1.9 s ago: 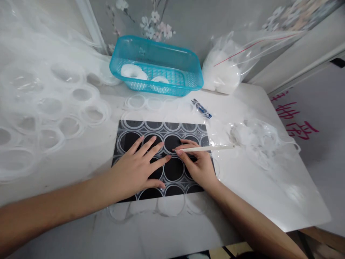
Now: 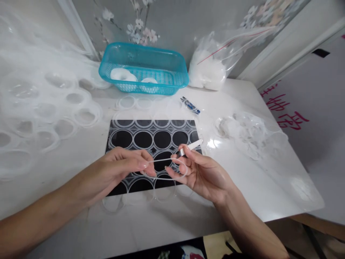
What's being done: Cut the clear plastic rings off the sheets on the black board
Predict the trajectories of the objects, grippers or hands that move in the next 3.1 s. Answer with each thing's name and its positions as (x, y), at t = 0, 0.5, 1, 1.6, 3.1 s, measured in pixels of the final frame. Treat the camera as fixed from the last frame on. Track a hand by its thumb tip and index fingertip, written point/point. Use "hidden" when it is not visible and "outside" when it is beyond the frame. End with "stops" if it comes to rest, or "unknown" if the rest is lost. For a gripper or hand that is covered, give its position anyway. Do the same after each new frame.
white craft knife: (189, 148) (191, 154) (192, 155) (260, 123) (205, 128)
clear plastic ring: (167, 169) (169, 178) (168, 179) hidden hidden
left hand: (146, 163)/(152, 181) (143, 171)/(151, 192) (145, 175)/(154, 193) (169, 171)/(171, 160) (176, 183)/(179, 152)
right hand: (184, 146)/(181, 149) (193, 148)/(188, 153) (193, 149)/(188, 153) (240, 125)/(240, 126) (199, 124)/(190, 122)

